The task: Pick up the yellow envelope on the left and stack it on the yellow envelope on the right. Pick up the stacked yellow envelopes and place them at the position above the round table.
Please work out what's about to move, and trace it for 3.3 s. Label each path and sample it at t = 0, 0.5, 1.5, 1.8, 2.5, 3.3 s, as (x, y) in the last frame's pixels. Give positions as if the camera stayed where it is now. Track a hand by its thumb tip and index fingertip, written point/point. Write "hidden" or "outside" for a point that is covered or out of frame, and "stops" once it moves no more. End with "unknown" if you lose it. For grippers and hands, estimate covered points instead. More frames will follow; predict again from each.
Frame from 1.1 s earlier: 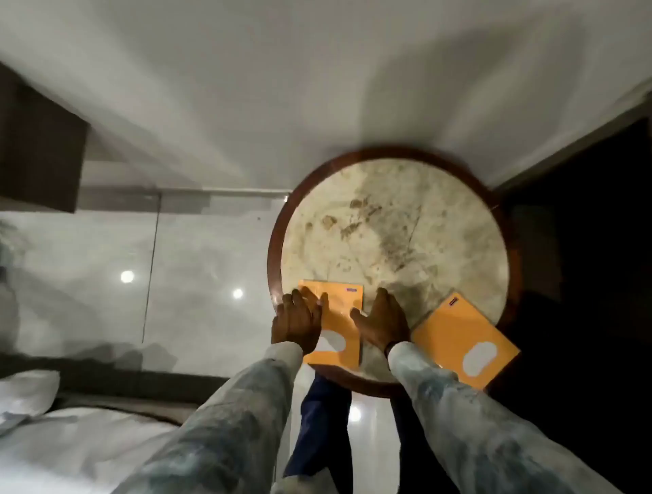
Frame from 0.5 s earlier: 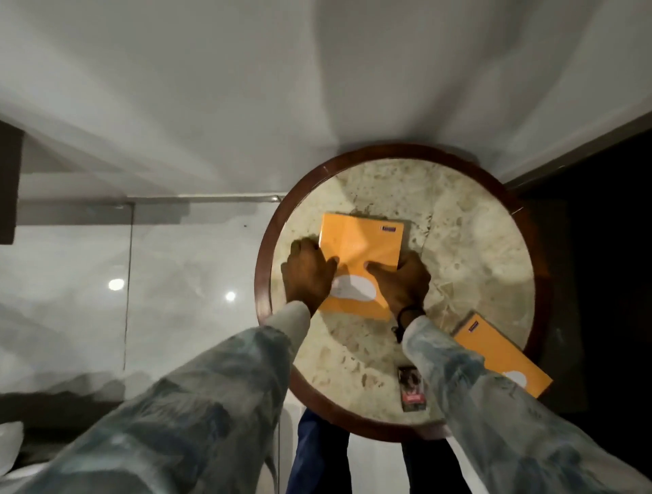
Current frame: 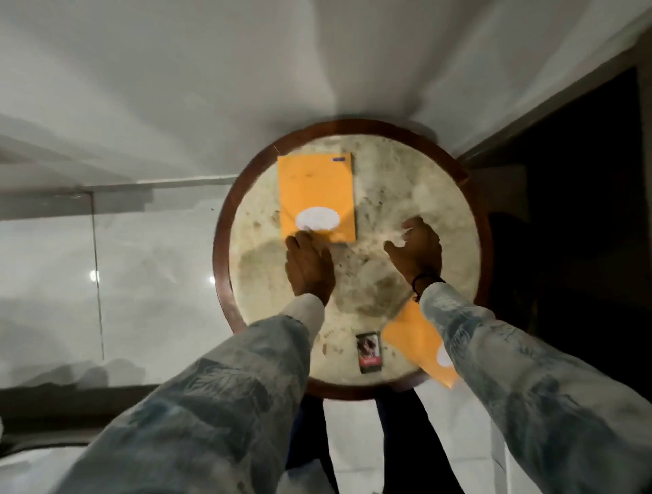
yellow envelope with white label: (420, 341) (449, 339) (319, 195) (313, 196) (310, 187) (319, 186)
left hand: (323, 248)/(309, 241) (420, 345)/(407, 356) (298, 205)/(281, 200) (293, 215)/(286, 203) (288, 196)/(277, 190) (322, 212)/(325, 188)
right hand: (385, 245)/(401, 232) (448, 341)/(465, 311) (333, 212)/(360, 210) (336, 197)/(348, 199) (336, 191)/(348, 188) (357, 344)/(381, 316)

